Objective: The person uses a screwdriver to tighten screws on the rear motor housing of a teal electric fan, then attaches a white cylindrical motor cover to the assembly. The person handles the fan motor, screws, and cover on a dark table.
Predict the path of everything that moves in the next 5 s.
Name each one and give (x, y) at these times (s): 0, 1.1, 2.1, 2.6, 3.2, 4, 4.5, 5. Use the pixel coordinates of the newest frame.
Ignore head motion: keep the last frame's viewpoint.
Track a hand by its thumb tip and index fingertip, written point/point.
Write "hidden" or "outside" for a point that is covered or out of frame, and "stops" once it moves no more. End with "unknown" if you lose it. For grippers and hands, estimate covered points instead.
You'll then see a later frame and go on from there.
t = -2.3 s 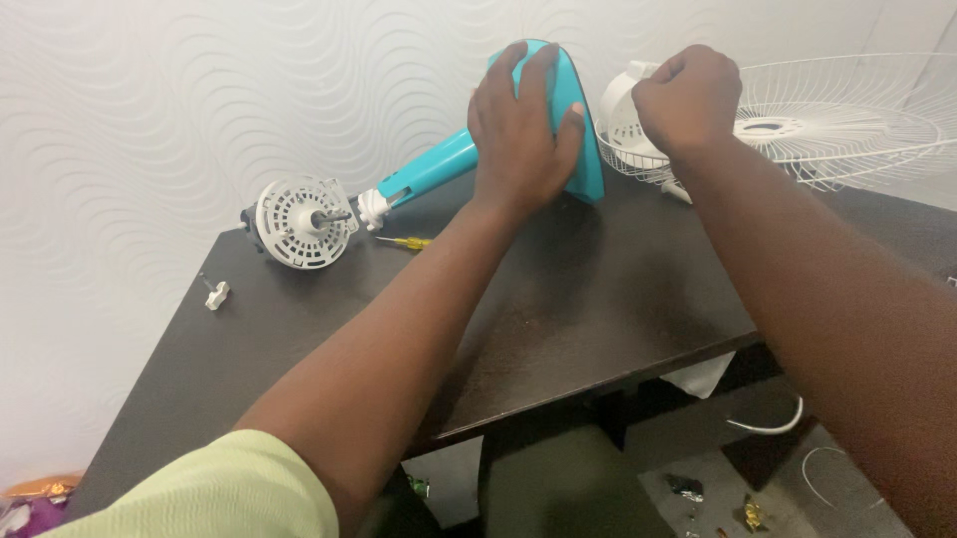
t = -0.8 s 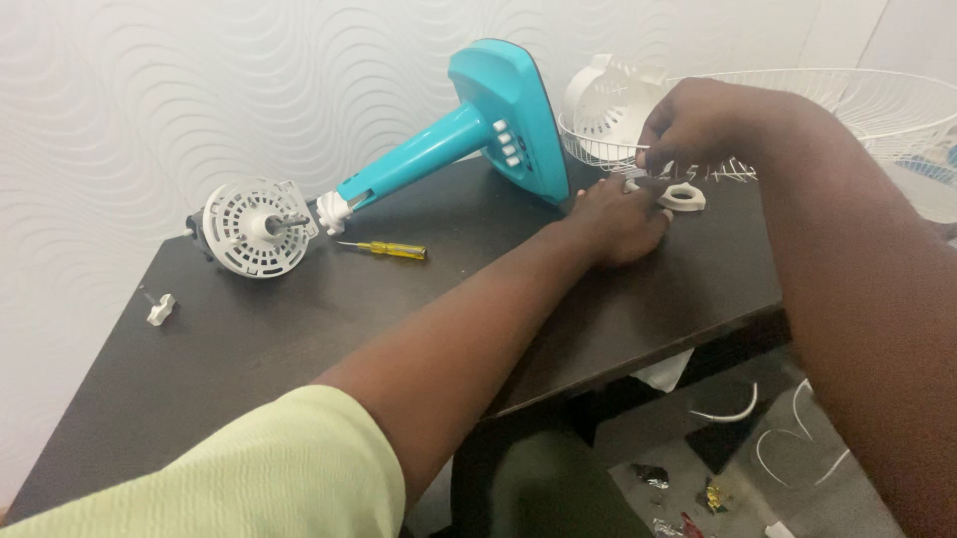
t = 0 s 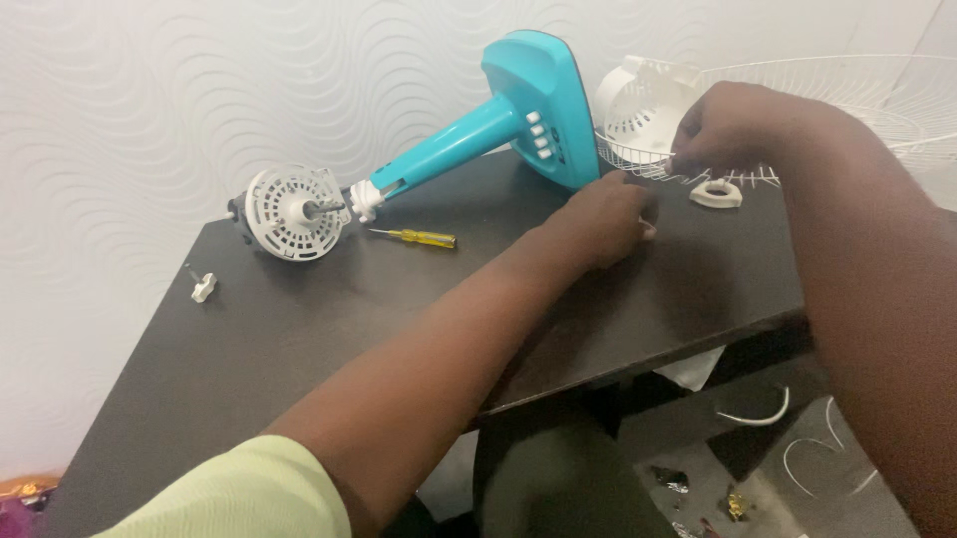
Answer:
fan motor with white vented plate: (290, 212) (290, 212) (262, 224) (266, 225) (265, 227) (264, 224) (265, 226) (278, 232)
white plastic knob pin: (646, 226) (369, 293) (164, 240) (178, 243) (193, 240) (230, 276) (204, 279) (177, 283)
left hand: (646, 231)/(645, 222) (365, 305)/(364, 292) (173, 240)/(163, 237) (187, 244)/(171, 243) (207, 244)/(188, 235) (215, 244)/(206, 251) (240, 278)/(216, 283) (211, 287)/(192, 270)
right hand: (679, 168)/(686, 160) (318, 211)/(342, 188) (244, 258)/(267, 172) (250, 256)/(269, 172) (247, 260)/(265, 172) (252, 258)/(267, 172) (253, 259)/(267, 172) (218, 217)/(249, 169)

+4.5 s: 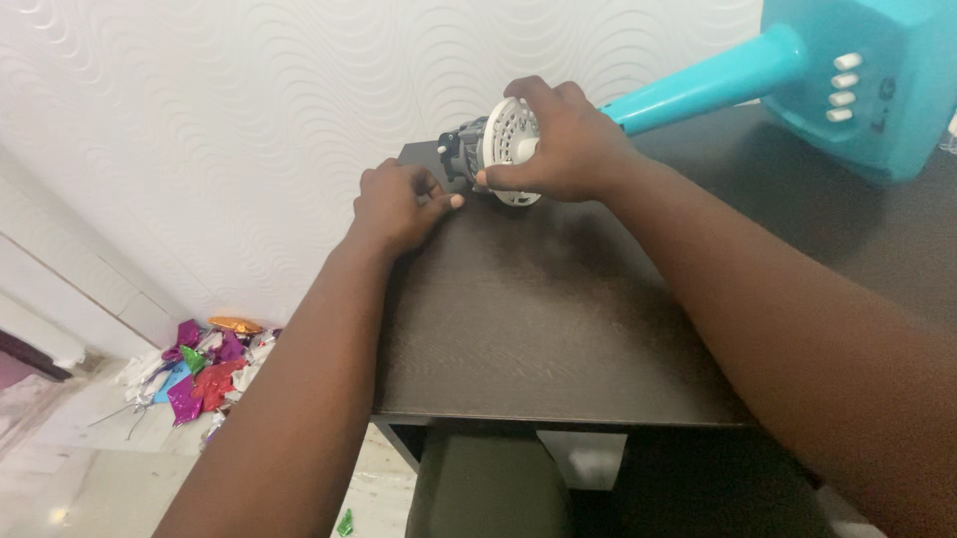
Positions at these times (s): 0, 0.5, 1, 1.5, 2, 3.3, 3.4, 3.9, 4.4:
fan motor with white vented plate: (487, 152) (492, 162) (481, 175) (471, 182) (459, 183) (468, 148) (469, 148) (471, 144) (476, 143)
white plastic knob pin: (429, 199) (407, 198) (407, 191) (405, 167) (381, 154) (475, 183) stops
left hand: (461, 205)/(436, 205) (436, 208)/(420, 187) (419, 201)/(416, 192) (404, 169)/(397, 167) (406, 148)/(407, 142) (452, 213)/(426, 170) (451, 210)/(427, 171) (458, 199)/(433, 164) (467, 197)/(441, 162)
right hand: (489, 187)/(517, 90) (462, 136)/(495, 85) (464, 186)/(448, 140) (475, 217)/(435, 168) (496, 183)/(429, 174) (480, 195)/(485, 174) (479, 199)/(484, 180) (478, 196)/(486, 174) (475, 171)/(487, 168)

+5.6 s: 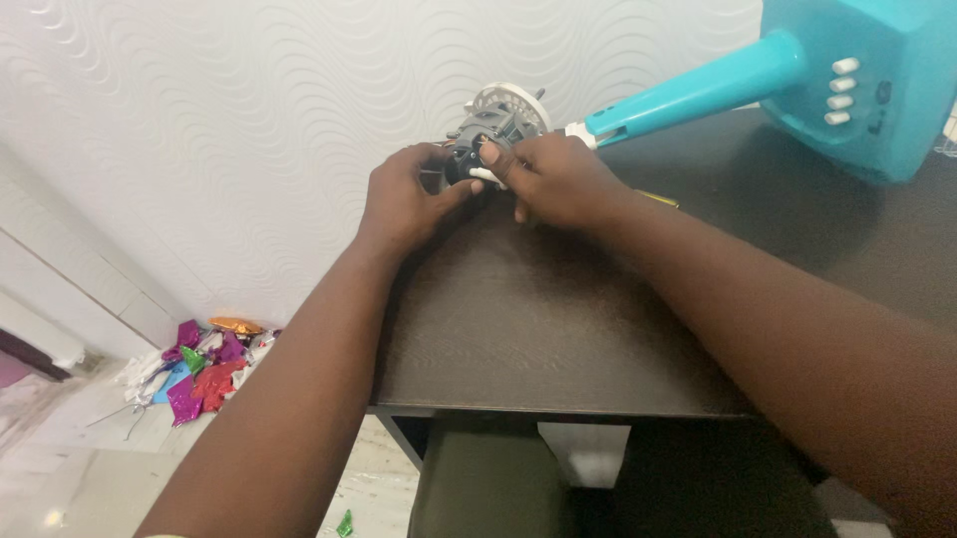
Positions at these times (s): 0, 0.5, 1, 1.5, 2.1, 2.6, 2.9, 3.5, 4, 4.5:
right hand: (478, 156)/(510, 195) (488, 176)/(513, 175) (480, 196)/(505, 167) (495, 180)/(509, 165) (490, 183)/(502, 163) (489, 182)/(501, 160) (487, 183)/(500, 163) (484, 184)/(503, 167) (484, 187)/(500, 166) (483, 184)/(499, 158)

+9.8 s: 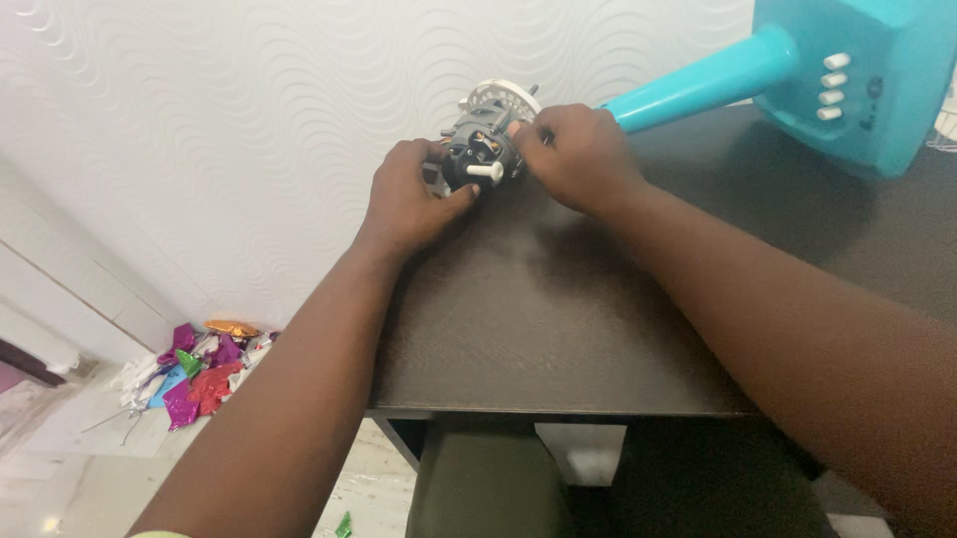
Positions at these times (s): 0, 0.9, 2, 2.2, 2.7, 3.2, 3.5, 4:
fan motor with white vented plate: (484, 134) (493, 144) (502, 143) (506, 140) (542, 152) stops
white plastic knob pin: (486, 172) (500, 191) (494, 181) (495, 181) (501, 179) stops
left hand: (474, 192)/(443, 158) (481, 204)/(451, 170) (473, 184)/(436, 145) (467, 164)/(427, 126) (649, 69)/(621, 5) (919, 23)/outside outside outside
right hand: (513, 129)/(536, 153) (523, 129)/(552, 124) (569, 125)/(576, 125) (599, 107)/(608, 107) (725, 51)/(732, 57) outside outside outside

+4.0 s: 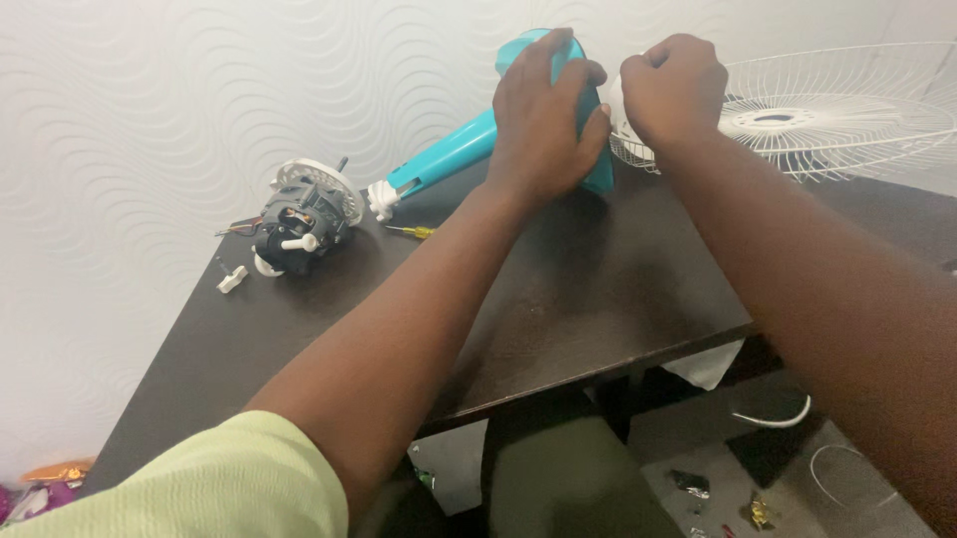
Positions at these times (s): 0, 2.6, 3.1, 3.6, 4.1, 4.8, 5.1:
fan motor with white vented plate: (305, 218) (305, 218) (305, 218) (305, 218) (305, 218) (272, 229) (283, 226)
white plastic knob pin: (301, 244) (301, 244) (301, 244) (301, 244) (301, 244) (292, 259) (302, 265)
white cylindrical motor cover: (619, 108) (460, 74) (378, 183) (340, 196) (226, 183) (181, 190) (177, 199)
left hand: (602, 110)/(598, 73) (443, 112)/(377, 38) (343, 208)/(293, 139) (284, 232)/(242, 165) (137, 205)/(136, 184) (77, 205)/(110, 198) (73, 211)/(101, 207)
right hand: (638, 66)/(644, 71) outside (391, 106)/(397, 124) (372, 130)/(368, 138) (363, 140)/(364, 153) (292, 247)/(363, 191) (312, 246)/(347, 209)

